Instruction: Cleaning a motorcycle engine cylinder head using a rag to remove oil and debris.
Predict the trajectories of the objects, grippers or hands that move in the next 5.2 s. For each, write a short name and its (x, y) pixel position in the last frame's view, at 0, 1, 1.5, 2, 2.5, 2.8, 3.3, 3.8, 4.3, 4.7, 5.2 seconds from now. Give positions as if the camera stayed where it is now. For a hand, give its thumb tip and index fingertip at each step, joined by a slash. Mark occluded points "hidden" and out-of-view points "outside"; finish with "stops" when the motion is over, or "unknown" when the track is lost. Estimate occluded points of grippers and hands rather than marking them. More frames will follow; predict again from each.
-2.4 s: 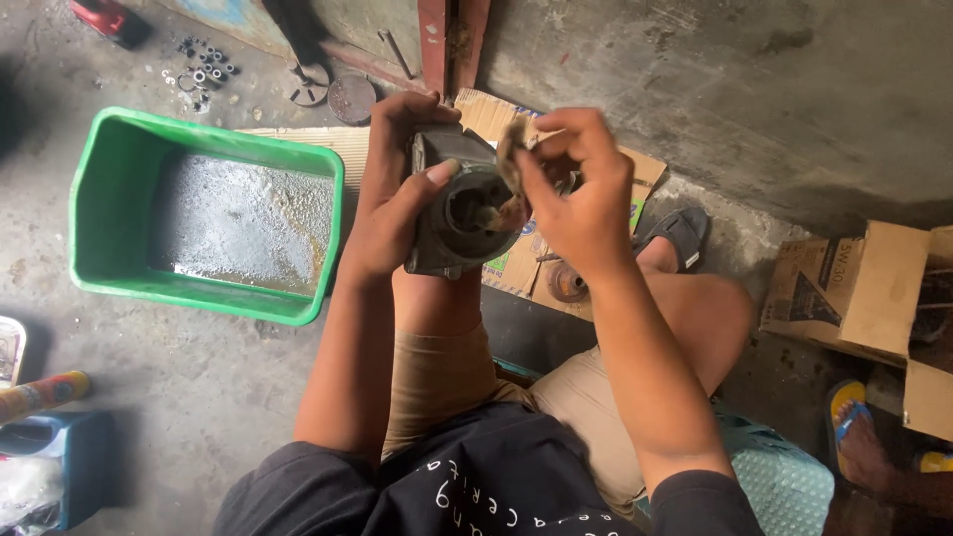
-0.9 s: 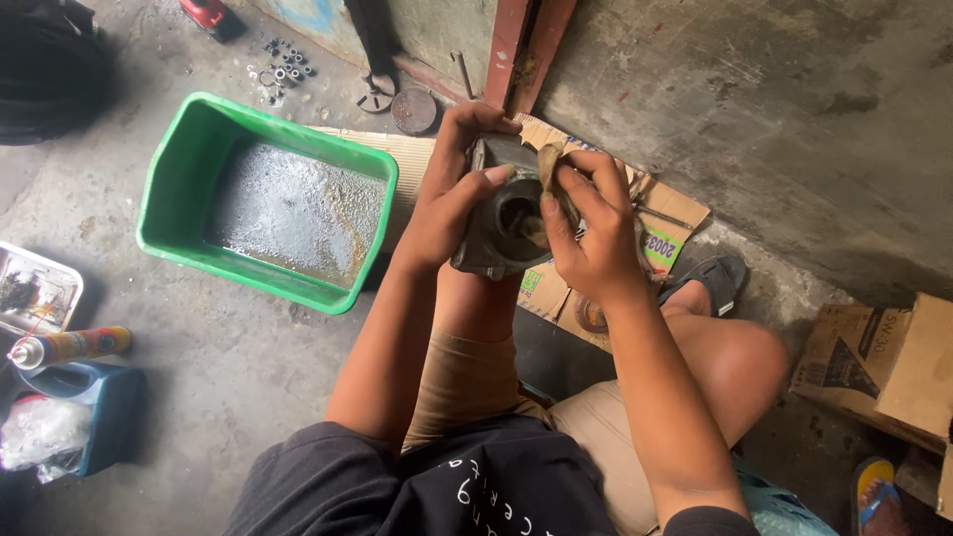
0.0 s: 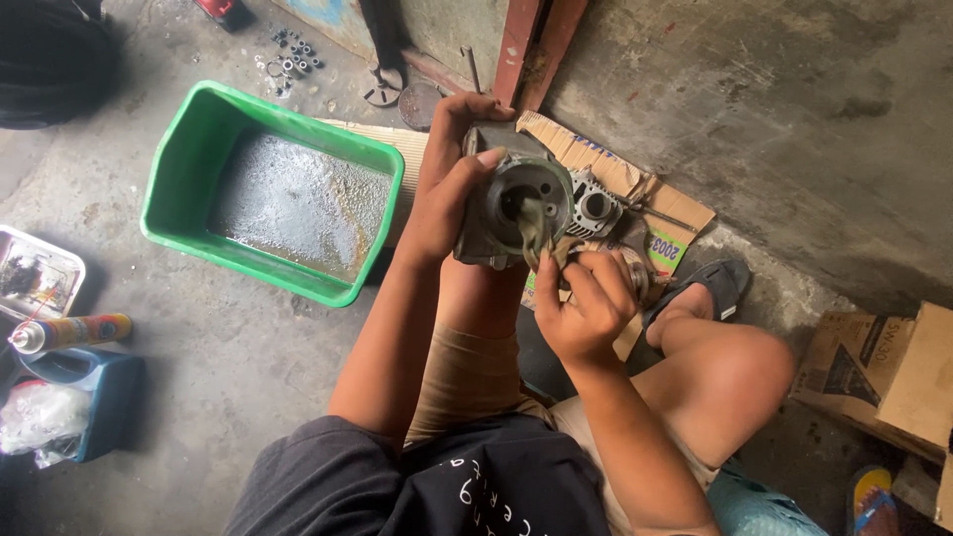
grey metal cylinder head: (509, 197) (519, 205) (530, 210) (524, 205) (514, 202) (515, 201) (511, 202) (518, 207) stops
dirty olive-brown rag: (538, 232) (552, 184) (565, 189) (563, 192) (542, 165) (551, 175) (530, 156) (518, 143) (634, 190) (729, 212) (603, 238)
left hand: (494, 150)/(494, 109) (522, 173)/(510, 125) (520, 150)/(537, 122) (500, 142)/(523, 116) (518, 200)/(510, 112) (518, 205)/(514, 108) (517, 208)/(511, 104) (524, 210)/(507, 101) (501, 203)/(488, 102) (503, 204)/(492, 103) (509, 206)/(497, 102)
right hand: (551, 254)/(561, 279) (565, 185)/(555, 170) (581, 191)/(563, 177) (579, 190)/(565, 172) (555, 183)/(542, 152) (567, 193)/(551, 165) (544, 175)/(529, 145) (533, 157)/(508, 138) (682, 164)/(662, 162) (771, 193)/(747, 199) (640, 190)/(621, 195)

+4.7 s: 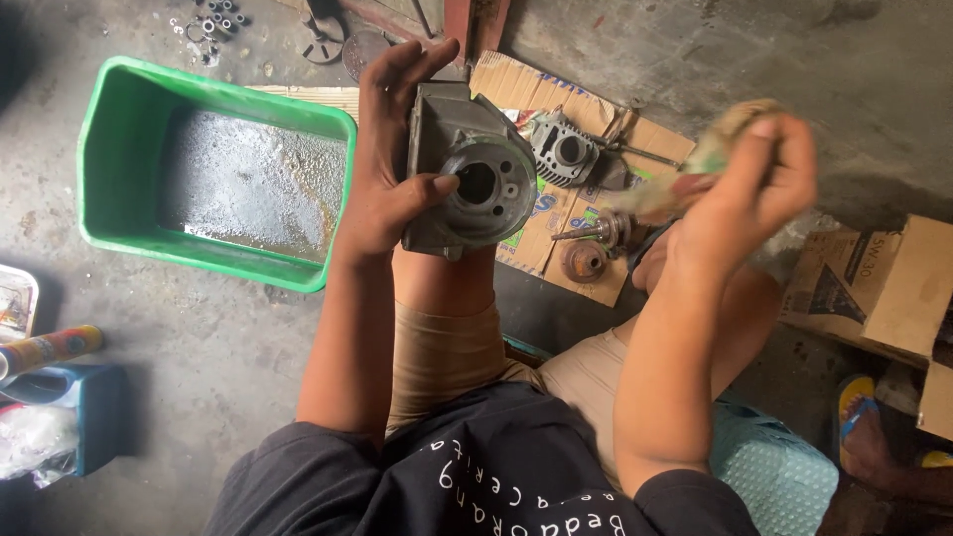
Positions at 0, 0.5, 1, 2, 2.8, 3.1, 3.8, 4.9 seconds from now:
dirty olive-brown rag: (709, 152) (571, 198) (556, 185) (560, 197) (529, 203) (540, 180) (496, 180) (519, 198)
right hand: (756, 125)/(729, 135) (607, 139)/(588, 146) (533, 168)/(552, 169) (547, 173)/(554, 183) (530, 214)/(533, 207) (552, 187)/(554, 180) (509, 206)/(504, 193) (496, 228)/(524, 216)

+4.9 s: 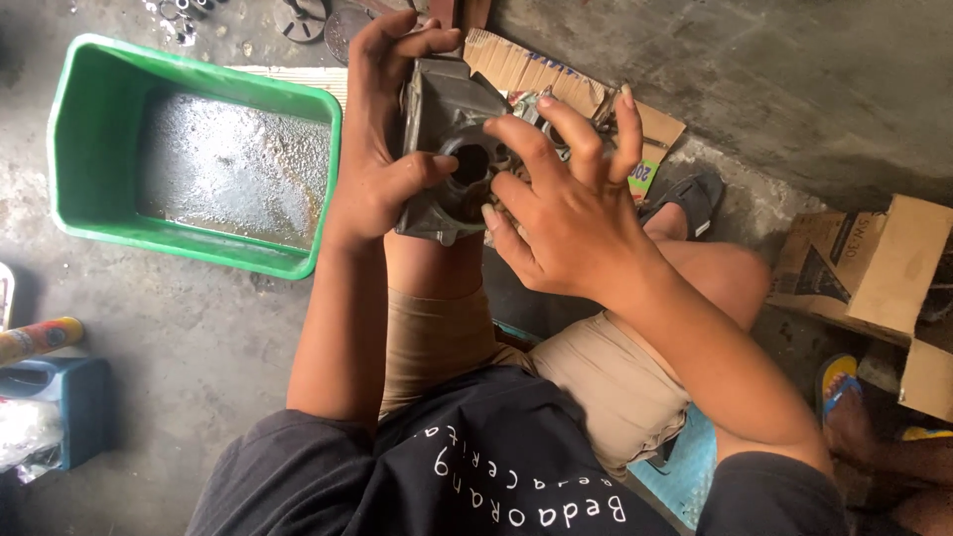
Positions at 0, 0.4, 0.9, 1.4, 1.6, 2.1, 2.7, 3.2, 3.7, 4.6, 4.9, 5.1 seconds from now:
dirty olive-brown rag: (509, 176) (476, 188) (459, 186) (458, 173) (467, 159) (480, 164) (490, 171) (474, 168) (488, 172) (451, 184) (421, 200) (440, 217)
left hand: (449, 159)/(414, 25) (449, 161)/(415, 24) (441, 157)/(401, 22) (449, 153)/(406, 19) (450, 151)/(409, 17) (438, 146)/(400, 16) (451, 152)/(406, 17) (444, 145)/(407, 13) (456, 151)/(414, 18) (440, 133)/(423, 26) (398, 84)/(425, 46) (381, 76)/(408, 43)
right hand: (486, 208)/(515, 195) (480, 229)/(473, 220) (452, 236)/(455, 199) (459, 236)/(453, 193) (449, 206)/(459, 156) (490, 189)/(493, 142) (460, 227)/(476, 203) (451, 227)/(452, 185) (486, 209)/(524, 177) (459, 210)/(457, 206) (424, 235)/(425, 214) (444, 245)/(440, 241)

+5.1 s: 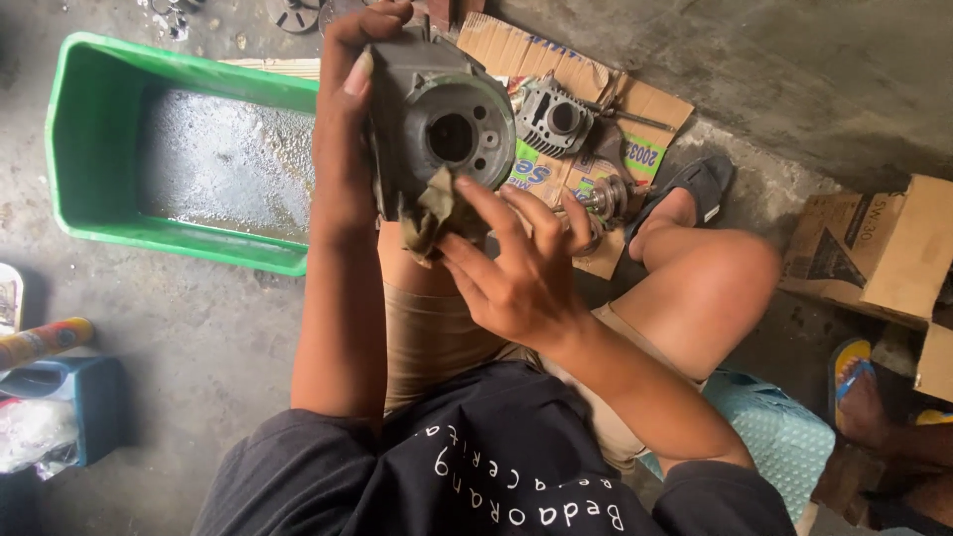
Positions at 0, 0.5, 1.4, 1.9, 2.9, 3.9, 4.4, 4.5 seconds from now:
grey metal cylinder head: (438, 128) (451, 130) (438, 127) (427, 123) (435, 119) (411, 120) (414, 139) (420, 140)
dirty olive-brown rag: (435, 216) (421, 205) (506, 165) (396, 162) (412, 147) (401, 89) (402, 114) (393, 170)
left hand: (364, 72)/(392, 35) (384, 80)/(408, 48) (358, 71)/(395, 45) (349, 70)/(380, 45) (401, 94)/(406, 53) (399, 96)/(390, 63) (407, 102)/(403, 72) (393, 104)/(393, 79)
right hand: (440, 245)/(436, 240) (424, 237)/(431, 209) (501, 202)/(501, 191) (409, 202)/(421, 201) (407, 224)/(409, 154) (377, 179)/(406, 116) (370, 210)/(409, 142) (367, 242)/(404, 167)

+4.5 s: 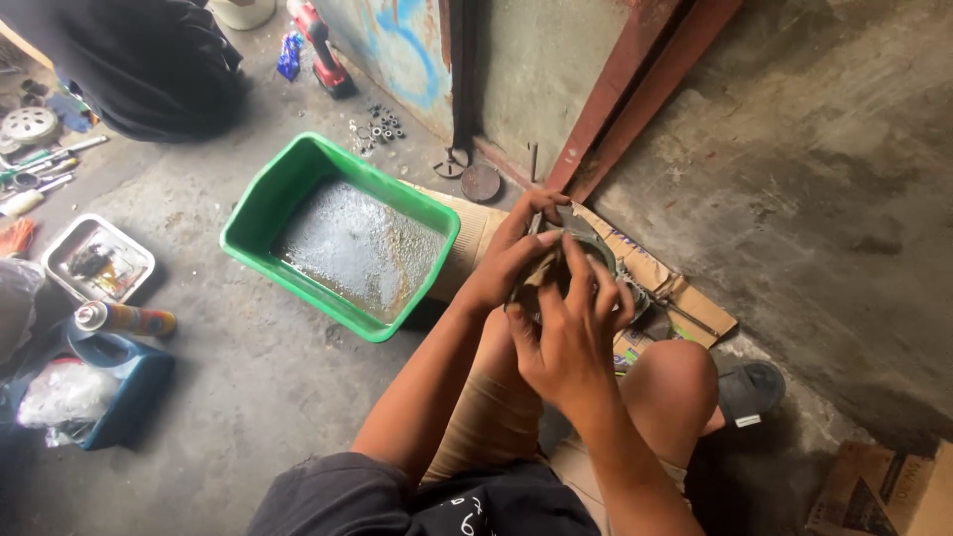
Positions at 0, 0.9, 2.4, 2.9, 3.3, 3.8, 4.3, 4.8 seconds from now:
dirty olive-brown rag: (542, 271) (546, 266) (562, 240) (555, 242) (556, 247) (566, 240) (542, 267) (571, 238)
right hand: (513, 308)/(543, 273) (514, 310)/(548, 272) (524, 287)/(557, 255) (516, 294)/(550, 254) (521, 297)/(554, 262) (528, 281)/(563, 250) (513, 310)/(545, 268) (527, 290)/(561, 268)

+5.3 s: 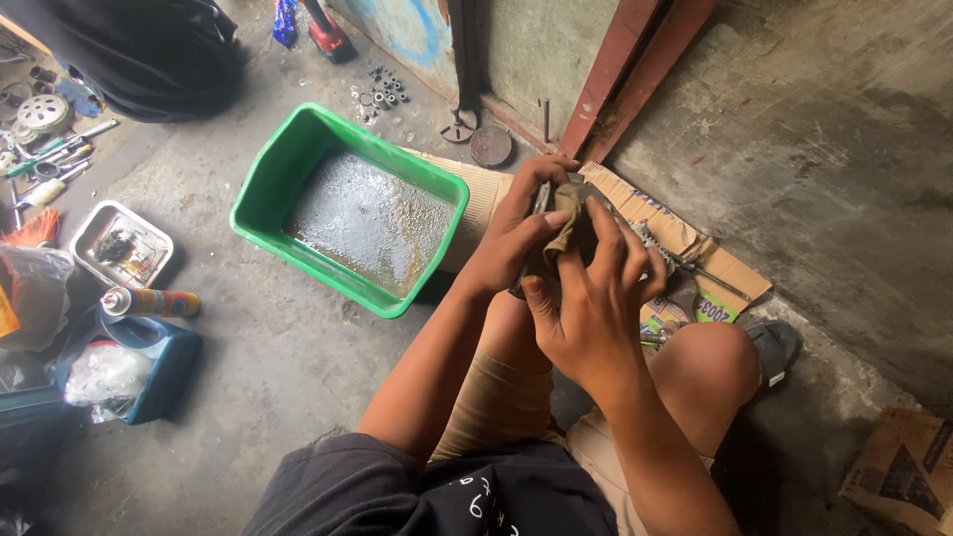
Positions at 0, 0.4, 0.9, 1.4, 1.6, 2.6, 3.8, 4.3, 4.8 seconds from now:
dirty olive-brown rag: (563, 217) (557, 229) (547, 251) (559, 207) (545, 230) (543, 238) (559, 219) (544, 226) (564, 217)
left hand: (563, 209)/(566, 184) (560, 207)/(565, 186) (546, 195)/(566, 188) (550, 197)/(568, 190) (543, 191)/(564, 188) (543, 195)/(568, 190) (546, 191)/(565, 188) (540, 193)/(557, 188) (556, 199)/(567, 191)
right hand: (520, 279)/(561, 237) (515, 284)/(553, 246) (513, 312)/(545, 272) (508, 264)/(547, 214) (497, 299)/(536, 243) (498, 305)/(536, 250) (514, 286)/(549, 242) (507, 301)/(541, 257) (520, 277)/(556, 238)

